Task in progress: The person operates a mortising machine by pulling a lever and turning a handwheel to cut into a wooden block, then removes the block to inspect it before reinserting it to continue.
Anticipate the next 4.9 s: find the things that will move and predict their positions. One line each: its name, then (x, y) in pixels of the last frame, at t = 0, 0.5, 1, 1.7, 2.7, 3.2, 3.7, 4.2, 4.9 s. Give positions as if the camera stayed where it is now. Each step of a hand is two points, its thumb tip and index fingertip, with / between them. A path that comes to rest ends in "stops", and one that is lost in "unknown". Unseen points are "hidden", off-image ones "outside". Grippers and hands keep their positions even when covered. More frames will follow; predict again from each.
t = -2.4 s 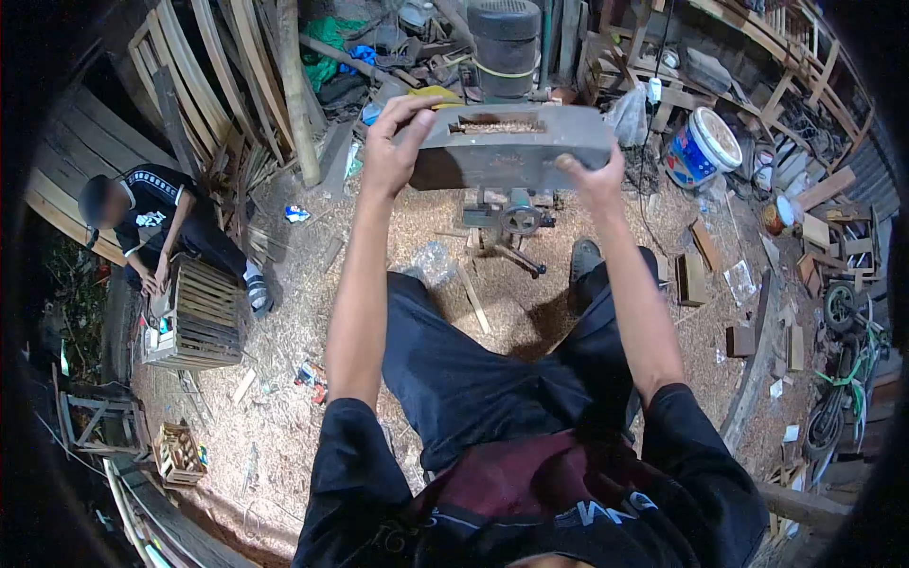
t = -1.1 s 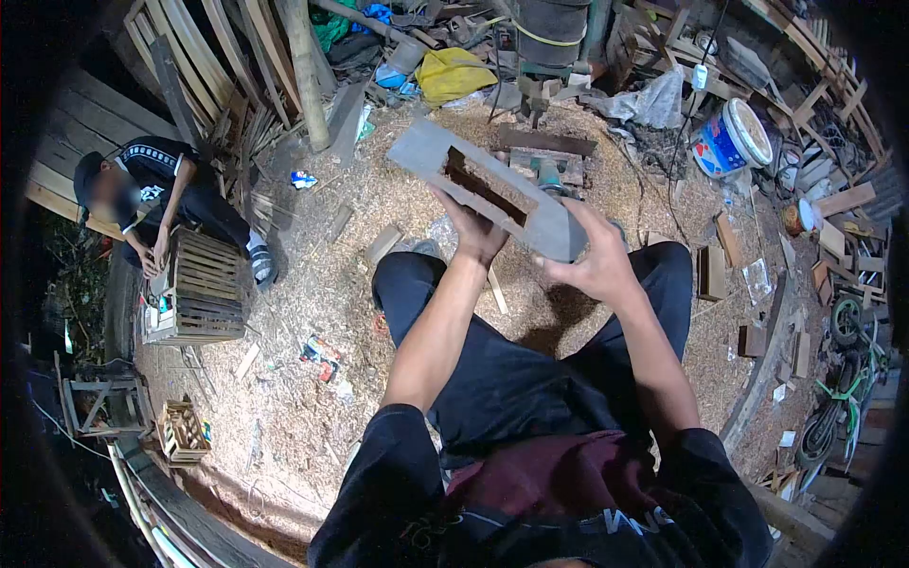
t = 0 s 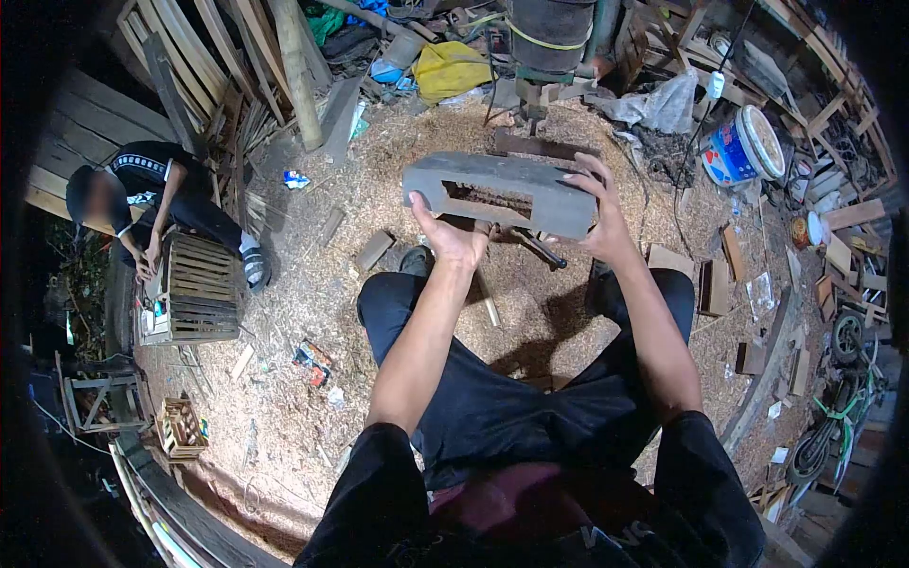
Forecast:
grey slotted wooden block: (497, 195) (497, 200) (494, 217) (572, 205) (553, 192) (547, 190) (562, 194) (566, 203) (614, 199)
left hand: (408, 194)/(443, 170) (407, 200)/(447, 178) (424, 169)/(472, 171) (496, 183)/(510, 186) (469, 184)/(473, 160) (458, 172)/(467, 168) (474, 171)/(485, 162) (475, 179)/(483, 176) (499, 175)/(504, 184)
right hand: (549, 240)/(569, 175) (549, 247)/(596, 168) (597, 197)/(588, 171) (637, 174)/(619, 175) (625, 212)/(621, 182) (630, 202)/(612, 191) (631, 208)/(623, 188) (640, 214)/(637, 194) (675, 201)/(662, 204)

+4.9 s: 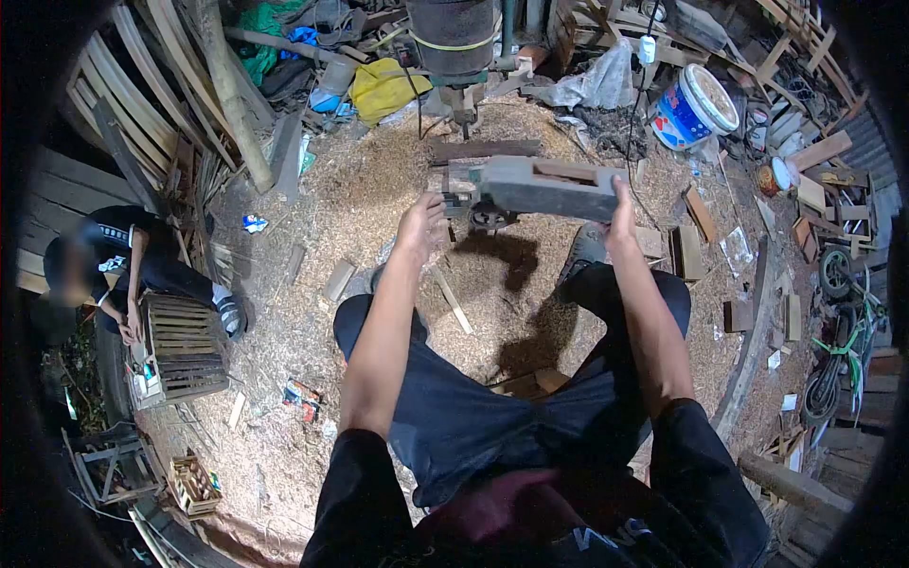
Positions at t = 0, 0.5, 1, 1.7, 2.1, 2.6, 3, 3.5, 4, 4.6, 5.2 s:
grey slotted wooden block: (551, 189) (563, 153) (519, 155) (481, 153) stops
left hand: (430, 188)/(441, 195) (489, 177)/(479, 185) (502, 197)/(484, 186) (503, 197)/(480, 188) (503, 197)/(480, 188) (503, 197)/(481, 192) (503, 198)/(481, 188) (470, 198)/(464, 203) (474, 202)/(459, 210) (463, 212)/(452, 215) (470, 191)/(464, 195)
right hand: (618, 177)/(608, 183) (610, 148)/(609, 149) (557, 140)/(567, 152) (509, 140)/(529, 149) (507, 146)/(526, 147) (514, 145)/(527, 147) (514, 144)/(531, 146) (517, 185)/(512, 189) (524, 190)/(516, 199) (563, 176)/(534, 182) (540, 189)/(523, 193)

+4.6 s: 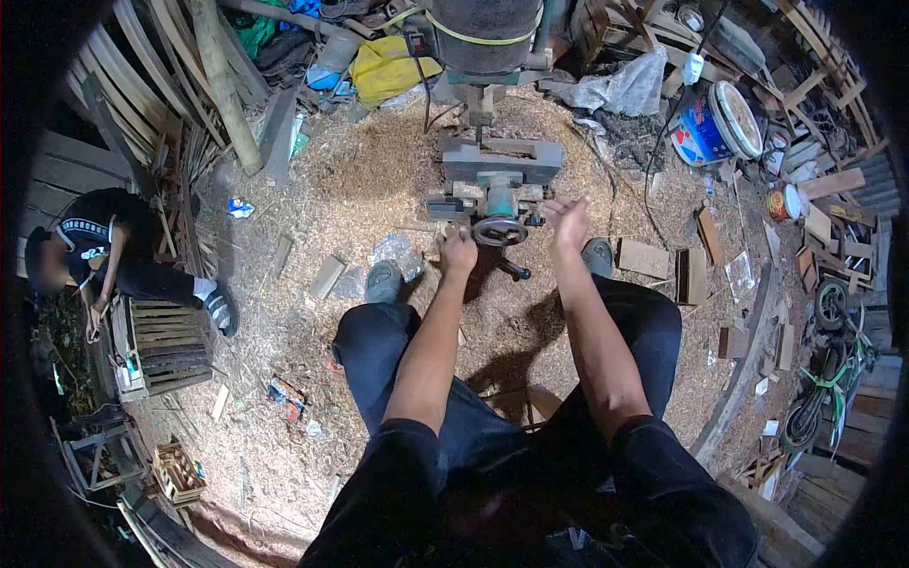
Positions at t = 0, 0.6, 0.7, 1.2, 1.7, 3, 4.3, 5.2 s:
left hand: (469, 225)/(455, 224) (479, 207)/(471, 206) (495, 208)/(486, 198) (486, 202)/(485, 202) (492, 211)/(486, 212) (486, 205)/(480, 204) (493, 201)/(487, 196) (477, 214)/(482, 210)
right hand: (585, 199)/(551, 199) (559, 211)/(537, 209) (552, 220)/(530, 216) (548, 210)/(526, 211) (527, 214)/(521, 220) (521, 223)/(506, 225) (516, 219)/(503, 223) (525, 216)/(516, 230)

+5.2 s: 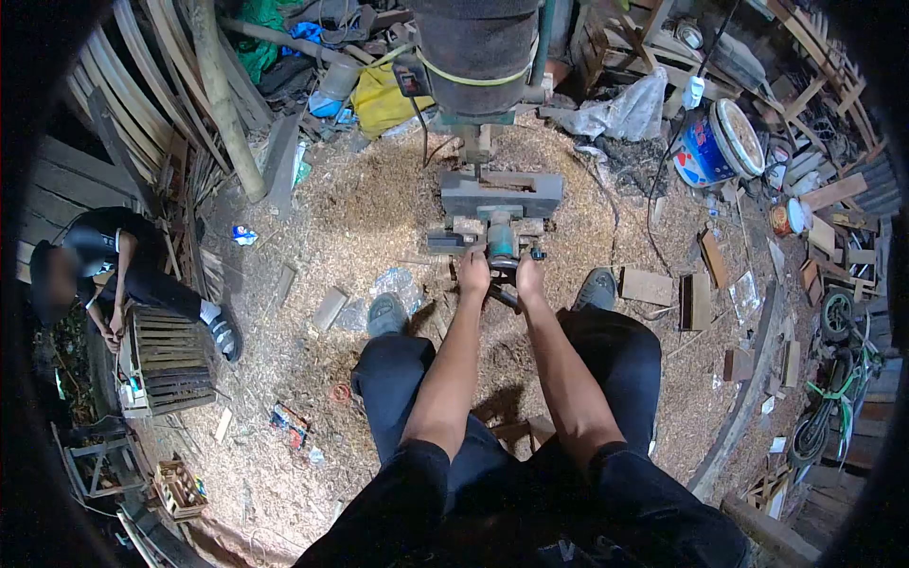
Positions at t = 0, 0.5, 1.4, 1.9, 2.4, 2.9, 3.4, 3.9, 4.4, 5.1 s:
black vise handwheel: (501, 264) (499, 301) (499, 301) (505, 271) stops
long green lever with black grip: (543, 43) (543, 43) (543, 43) (543, 43) (543, 43) (543, 43) (543, 43) outside (608, 48) (613, 89)
left hand: (477, 250)/(482, 246) (423, 158)/(397, 99) (435, 132)/(415, 112) (500, 268)/(488, 254) (499, 269)/(488, 250) (494, 265)/(487, 248) outside outside (482, 1)/outside (514, 79)/outside
right hand: (525, 252)/(516, 266) (535, 143)/(546, 138) (562, 128)/(558, 131) (542, 272)/(551, 282) (526, 287)/(531, 302) (540, 265)/(543, 280) outside unknown

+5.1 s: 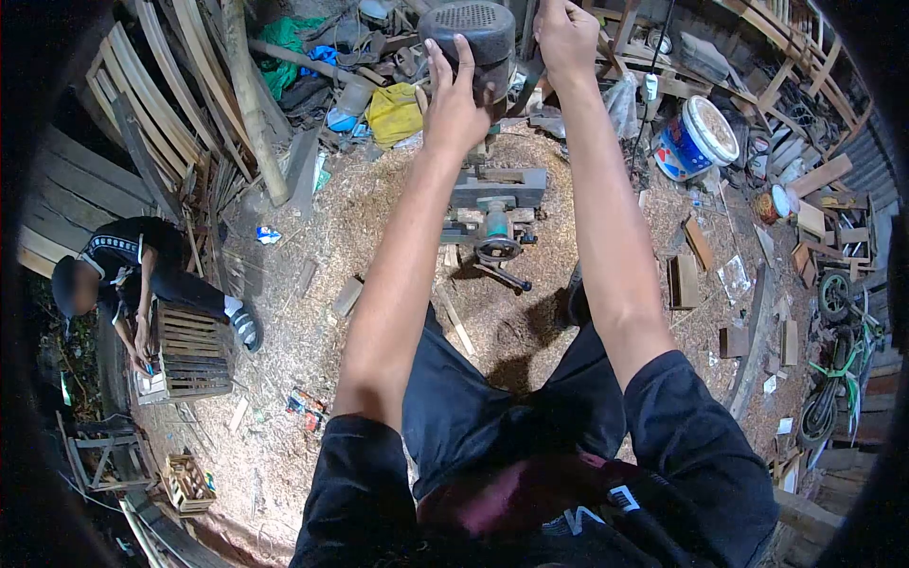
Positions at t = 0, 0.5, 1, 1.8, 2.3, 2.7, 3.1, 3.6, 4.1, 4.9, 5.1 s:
long green lever with black grip: (531, 80) (524, 78) (529, 109) (529, 131) (528, 157) (526, 186) (522, 181) (522, 175) (530, 69) (514, 79) (514, 79)
left hand: (491, 85)/(458, 33) (492, 79)/(457, 31) (491, 84)/(457, 38) (486, 212)/(481, 200) (497, 245)/(495, 235) (493, 240)/(490, 235) (497, 241)/(493, 236) (489, 246)/(487, 230) (491, 248)/(487, 234) (483, 240)/(484, 231) (481, 241)/(483, 232)
right hand: outside/(541, 19) (548, 1)/(542, 32) (555, 99)/(546, 126) (522, 152)/(534, 160) (529, 198)/(543, 193) (517, 240)/(532, 222) (516, 248)/(535, 226) (522, 236)/(535, 209) (535, 16)/(549, 5) (524, 278)/(525, 286) (522, 276)/(525, 284)

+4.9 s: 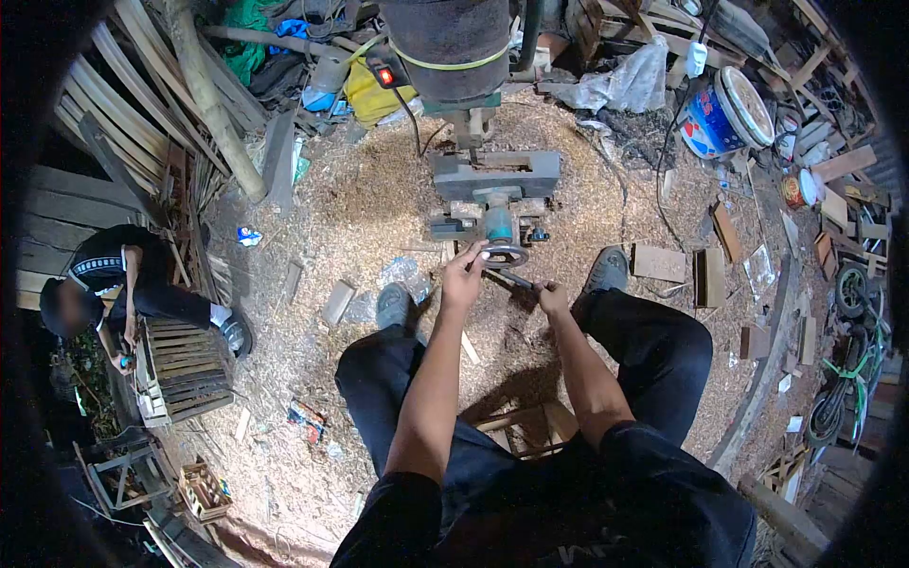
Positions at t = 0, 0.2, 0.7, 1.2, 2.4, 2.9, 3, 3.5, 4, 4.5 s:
black vise handwheel: (501, 256) (499, 257) (498, 257) (504, 256) (508, 248) (506, 246) (507, 249) (505, 252) (505, 252) (499, 307)
left hand: (484, 254)/(485, 242) (482, 254)/(484, 242) (491, 253)/(486, 245) (498, 253)/(492, 244) (526, 248)/(505, 230) (525, 249)/(503, 235) (525, 251)/(500, 242) (526, 250)/(498, 245) (520, 249)/(497, 244) (456, 61)/(398, 4)
right hand: (535, 281)/(536, 288) (532, 280)/(536, 287) (534, 282)/(540, 286) (534, 286)/(539, 289) (549, 232)/(539, 238) (545, 231)/(536, 237) (549, 230)/(535, 238) (545, 230)/(541, 234) (547, 225)/(559, 237) outside

